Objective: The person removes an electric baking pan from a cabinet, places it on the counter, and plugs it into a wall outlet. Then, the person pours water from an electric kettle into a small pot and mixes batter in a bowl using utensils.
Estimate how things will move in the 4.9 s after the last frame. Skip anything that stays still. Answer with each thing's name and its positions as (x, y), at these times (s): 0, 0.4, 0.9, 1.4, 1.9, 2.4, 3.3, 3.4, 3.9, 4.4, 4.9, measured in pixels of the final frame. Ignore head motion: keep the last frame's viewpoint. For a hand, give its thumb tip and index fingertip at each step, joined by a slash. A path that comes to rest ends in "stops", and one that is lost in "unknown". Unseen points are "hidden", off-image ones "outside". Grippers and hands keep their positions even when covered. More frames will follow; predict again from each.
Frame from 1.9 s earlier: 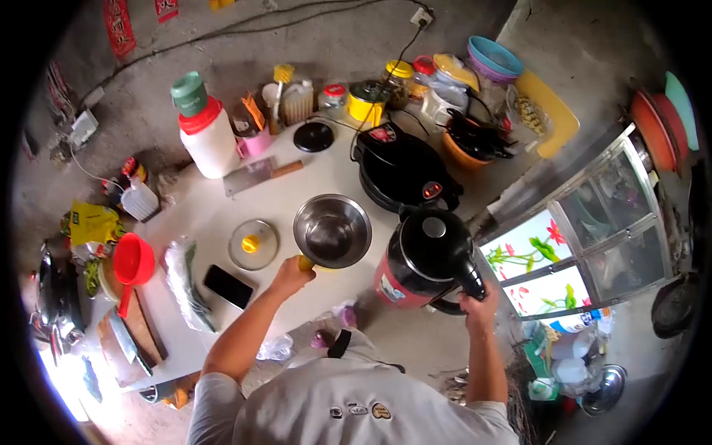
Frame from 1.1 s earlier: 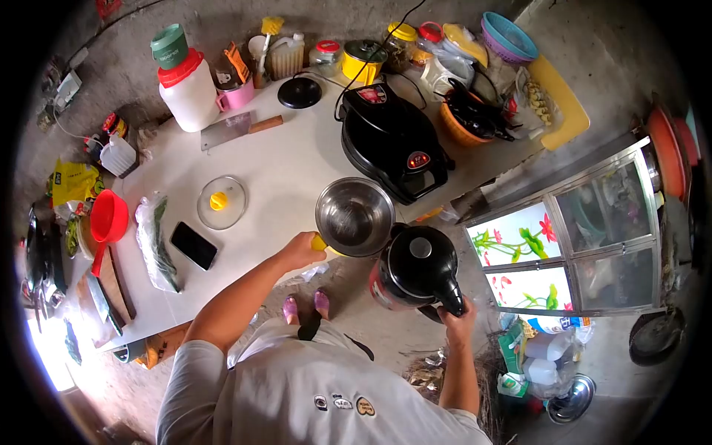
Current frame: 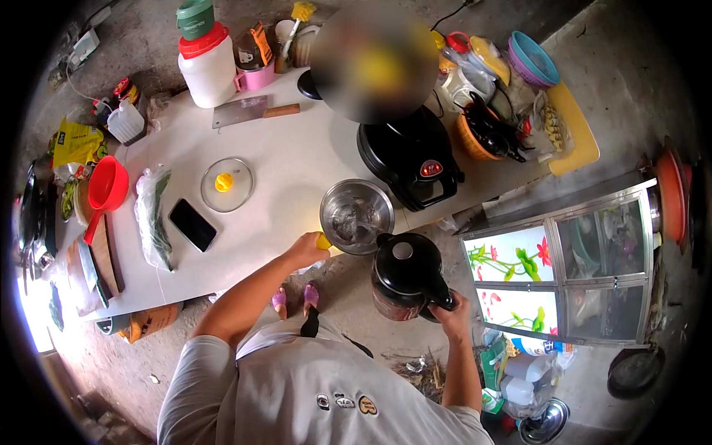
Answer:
left hand: (327, 254)/(325, 246) (330, 254)/(326, 246) (319, 263)/(305, 245) (243, 312)/(237, 321) (258, 311)/(257, 305) (247, 314)/(245, 310) (248, 315)/(246, 312) stops

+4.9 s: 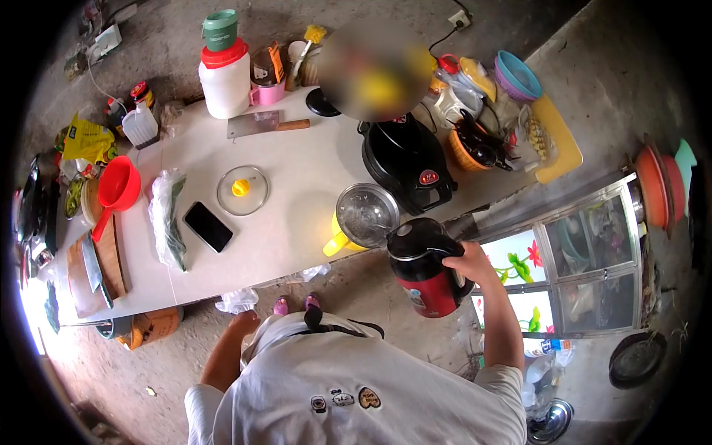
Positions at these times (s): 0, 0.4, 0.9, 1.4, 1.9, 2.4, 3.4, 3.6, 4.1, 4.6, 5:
red and black electric kettle: (426, 267) (427, 267) (428, 266) (429, 267) (429, 268) (429, 270) (429, 268) (427, 267) (424, 264) (423, 263) (437, 256)
left hand: (259, 321)/(256, 318) (258, 322)/(255, 319) (259, 322)/(255, 321) (259, 323)/(255, 320) (256, 322)/(254, 319) (256, 322)/(252, 319) (260, 317)/(258, 316) (263, 310)/(261, 310) (293, 277)/(289, 274) (348, 253)/(337, 243) (350, 248)/(341, 244)

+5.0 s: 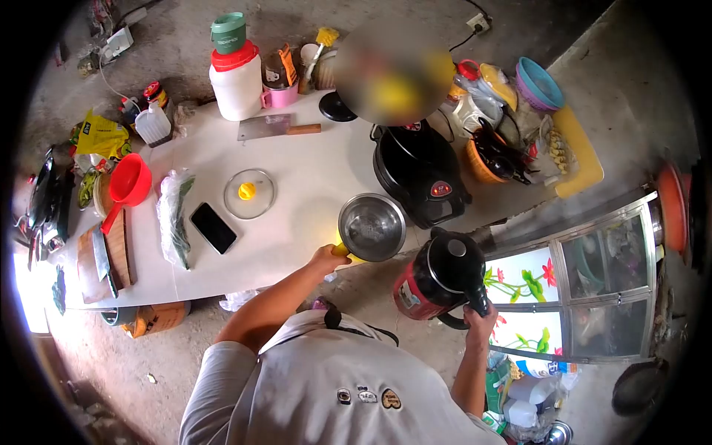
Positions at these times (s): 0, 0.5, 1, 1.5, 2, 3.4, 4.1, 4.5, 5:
small yellow pot with steel interior: (372, 228) (363, 221) (328, 190) (262, 147) (210, 135) (201, 137) stops
red and black electric kettle: (439, 276) (438, 266) (424, 250) (397, 232) (372, 217) (353, 96) (348, 81) stops
left hand: (351, 260)/(343, 255) (339, 254)/(333, 250) (309, 231)/(305, 226) (252, 186)/(250, 184) (205, 170)/(204, 168) (199, 195)/(203, 200) (245, 206)/(241, 206) (253, 192)/(247, 184) (248, 194)/(244, 190)
right hand: (467, 308)/(470, 302) (465, 294)/(469, 291) (453, 272)/(458, 270) (425, 252)/(432, 251) (396, 234)/(406, 231) (360, 94)/(365, 97) (358, 73)/(362, 75) stops

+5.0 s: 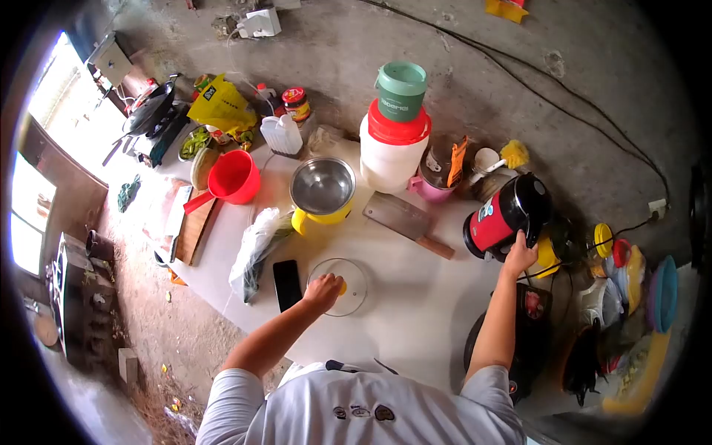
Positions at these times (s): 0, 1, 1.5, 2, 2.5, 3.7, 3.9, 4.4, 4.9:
glass lid with yellow knob: (338, 287) (322, 184) (324, 184) (320, 184) (320, 184) (320, 184) (320, 184) hidden hidden
pair of dark chopsticks: hidden hidden hidden hidden hidden (136, 143) (136, 143) (136, 143) (121, 142)
left hand: (338, 290)/(336, 284) (318, 184)/(314, 174) (323, 185)/(318, 176) (306, 239)/(300, 226) (240, 369)/(243, 373) (90, 283)/(91, 281) (85, 261)/(87, 259) (92, 189)/(96, 187) (117, 152)/(121, 153)
right hand: (522, 232)/(527, 232) (517, 240)/(519, 241) (511, 234)/(515, 239) (497, 259)/(526, 260) (277, 380)/(287, 379) (94, 232)/(95, 228) (100, 204)/(103, 202) (125, 146)/(133, 146) (115, 141)/(116, 141)

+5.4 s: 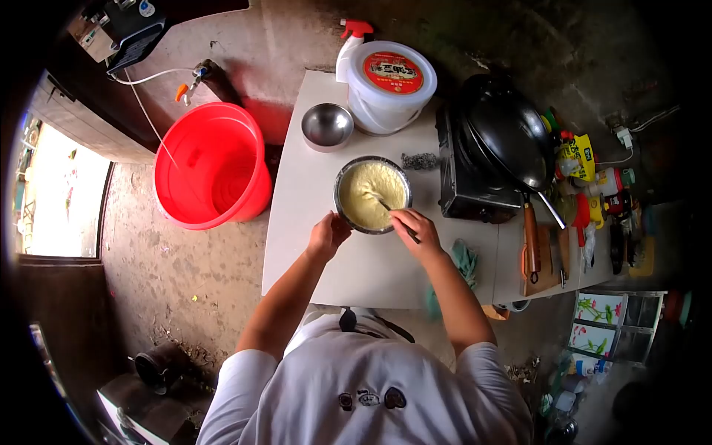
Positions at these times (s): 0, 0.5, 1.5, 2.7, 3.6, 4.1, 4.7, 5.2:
steel bowl of batter: (373, 195) (347, 227) (342, 236) stops
pair of dark chopsticks: (396, 218) (378, 243) (377, 256) (362, 257) (375, 276) (358, 253) (369, 253) (368, 250)
left hand: (331, 213)/(345, 217) (302, 248)/(321, 250) (301, 265)/(309, 264) outside outside outside outside outside
right hand: (391, 227)/(390, 221) (374, 257)/(372, 253) (369, 265)/(369, 262) (357, 272)/(357, 268) (372, 279)/(375, 278) (356, 256)/(357, 254) (363, 266)/(362, 260) (361, 265)/(361, 259)

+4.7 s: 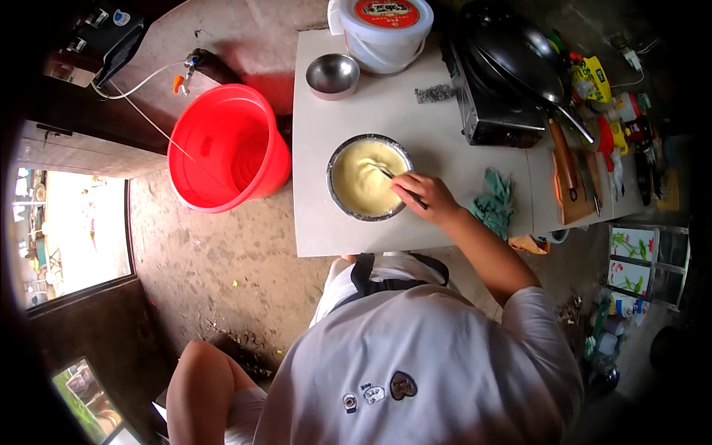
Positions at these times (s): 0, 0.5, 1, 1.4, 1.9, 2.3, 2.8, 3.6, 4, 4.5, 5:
pair of dark chopsticks: (400, 185) (400, 182) (389, 180) (382, 203) (380, 182) (328, 162) (332, 240) (381, 166) (386, 199) (384, 128) (416, 143)
left hand: outside outside (298, 250)/(310, 267) (303, 237)/(315, 242) (309, 235)/(318, 238) (300, 244)/(309, 245) (298, 246)/(307, 249) (303, 247)/(310, 249) (313, 242)/(319, 244) (322, 246)/(326, 246) (331, 229)/(332, 232)
right hand: (397, 197)/(395, 191) (394, 196)/(394, 190) (388, 192)/(386, 187) (380, 196)/(380, 193) (372, 192)/(376, 190) (312, 162)/(321, 163) (326, 242)/(322, 237) (374, 167)/(377, 166) (385, 192)/(386, 187) (379, 126)/(381, 126) (416, 134)/(421, 140)

